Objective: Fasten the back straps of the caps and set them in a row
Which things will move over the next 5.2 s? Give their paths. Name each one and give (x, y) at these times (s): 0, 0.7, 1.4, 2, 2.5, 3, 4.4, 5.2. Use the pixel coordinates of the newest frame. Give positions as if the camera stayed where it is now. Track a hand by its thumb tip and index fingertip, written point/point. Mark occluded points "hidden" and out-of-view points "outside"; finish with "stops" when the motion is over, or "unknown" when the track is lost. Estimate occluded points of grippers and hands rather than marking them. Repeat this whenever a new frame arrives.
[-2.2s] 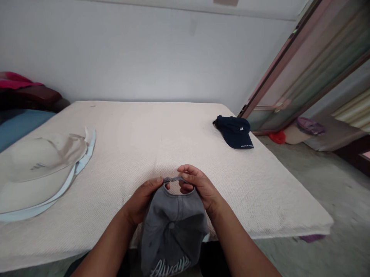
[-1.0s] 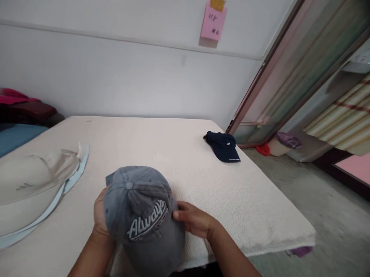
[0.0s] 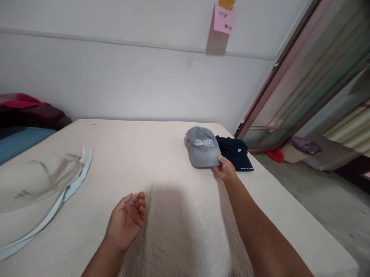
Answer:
beige cap: (32, 190) (32, 190) (21, 198) (16, 190) (146, 188) (134, 264) outside outside
left hand: (136, 197)/(140, 194) (60, 223)/(51, 225) outside outside (114, 243)/(115, 230) (106, 215)/(119, 212) (140, 222)/(151, 219) (140, 225)/(145, 232)
right hand: (217, 154)/(219, 154) (198, 192)/(198, 188) (187, 193)/(189, 191) (187, 193)/(188, 191) (175, 194)/(160, 192) (162, 240)/(157, 222) (170, 214)/(175, 221) (164, 225)/(168, 234)

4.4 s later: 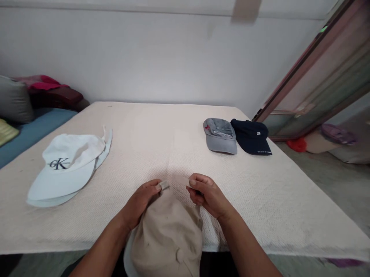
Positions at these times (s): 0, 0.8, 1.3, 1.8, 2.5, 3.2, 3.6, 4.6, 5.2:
beige cap: (166, 235) (167, 237) (168, 239) (169, 241) (168, 243) (168, 246) (170, 248) (171, 245) (177, 248)
left hand: (163, 186)/(172, 185) (163, 187)/(167, 193) (165, 195)/(169, 195) (168, 196)/(170, 197) (171, 199)/(171, 203) (172, 200)/(170, 206) (177, 212)/(182, 206) (174, 206)/(175, 202) (181, 210)/(177, 209)
right hand: (189, 182)/(194, 188) (184, 189)/(187, 197) (183, 191)/(188, 198) (182, 198)/(187, 204) (182, 198)/(185, 202) (178, 200)/(184, 203) (176, 205)/(172, 196) (186, 199)/(190, 203) (180, 200)/(185, 204)

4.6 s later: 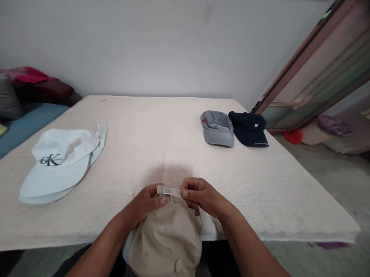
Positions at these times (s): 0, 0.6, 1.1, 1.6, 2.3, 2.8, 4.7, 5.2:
beige cap: (165, 238) (171, 240) (171, 240) (171, 240) (172, 239) (171, 228) (187, 123) (187, 125)
left hand: (169, 199)/(170, 196) (176, 203)/(173, 202) (171, 200)/(170, 201) (170, 194)/(169, 200) (170, 195)/(168, 200) (159, 182)/(165, 187) (144, 171)/(144, 170) (112, 176)/(108, 177)
right hand: (181, 192)/(186, 196) (176, 193)/(181, 197) (175, 194)/(180, 198) (173, 192)/(178, 197) (171, 193)/(175, 194) (177, 178)/(180, 188) (195, 130)/(198, 133) (154, 159)/(156, 156)

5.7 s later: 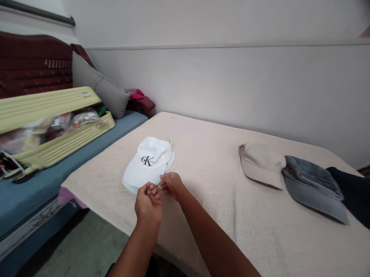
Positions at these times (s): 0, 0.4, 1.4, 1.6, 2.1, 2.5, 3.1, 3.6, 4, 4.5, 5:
white CK cap: (149, 161) (158, 153) outside outside outside outside outside outside outside outside outside
left hand: (151, 185)/(148, 185) (166, 190)/(165, 190) (265, 256)/(267, 237) (277, 268)/(283, 247) (275, 237)/(273, 231) (273, 237)/(273, 234) (278, 236)/(276, 244) (271, 233)/(265, 235) (276, 240)/(269, 238) (280, 245)/(275, 242) (273, 241)/(270, 240)
right hand: (159, 176)/(163, 178) (173, 158)/(178, 163) outside/(320, 246) outside/(360, 250) (323, 237)/(293, 231) (315, 232)/(293, 231) (318, 246)/(320, 255) (312, 249)/(314, 257) (300, 257)/(292, 251) (305, 257)/(297, 257) (308, 250)/(307, 266)

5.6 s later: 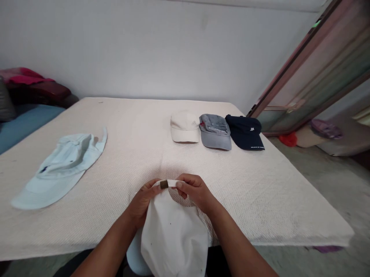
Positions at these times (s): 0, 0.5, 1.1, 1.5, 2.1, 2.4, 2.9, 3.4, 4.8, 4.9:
white CK cap: (173, 233) (173, 236) (174, 236) (175, 237) (175, 237) (175, 237) (175, 240) stops
left hand: (165, 186)/(164, 185) (168, 190)/(167, 188) (169, 188)/(171, 188) (169, 190)/(170, 189) (171, 193)/(166, 192) (169, 190)/(166, 192) (173, 195)/(168, 195) (169, 189)/(166, 190) stops
right hand: (178, 183)/(179, 192) (176, 186)/(177, 194) (178, 180)/(175, 185) (173, 186)/(171, 183) (173, 188)/(171, 183) (178, 183)/(176, 187) (176, 191)/(175, 186) (175, 188)/(175, 187) stops

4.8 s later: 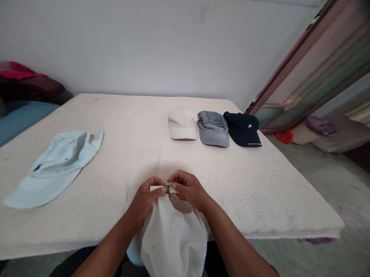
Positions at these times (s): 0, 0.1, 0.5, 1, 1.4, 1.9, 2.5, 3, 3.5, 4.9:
white CK cap: (173, 236) (173, 236) (174, 236) (161, 212) (158, 195) (278, 168) (269, 171) stops
light blue cap: (55, 166) (55, 166) (55, 166) (55, 166) (55, 166) (55, 166) (55, 166) (55, 166) (55, 166) (155, 214)
left hand: (167, 188)/(164, 187) (167, 188)/(162, 187) (168, 188)/(165, 185) (139, 164)/(151, 168) (131, 160)/(141, 153) (187, 179)/(191, 177) (160, 172)/(160, 171) (60, 195)/(54, 194) (41, 198)/(22, 211) (136, 219)/(146, 199)
right hand: (170, 184)/(170, 183) (171, 183)/(171, 182) (170, 187)/(176, 192) (184, 175)/(180, 184) (202, 200)/(193, 186) (325, 187)/(316, 178) (277, 181)/(270, 175) (168, 176)/(164, 178) (146, 181)/(144, 183) (172, 201)/(170, 196)

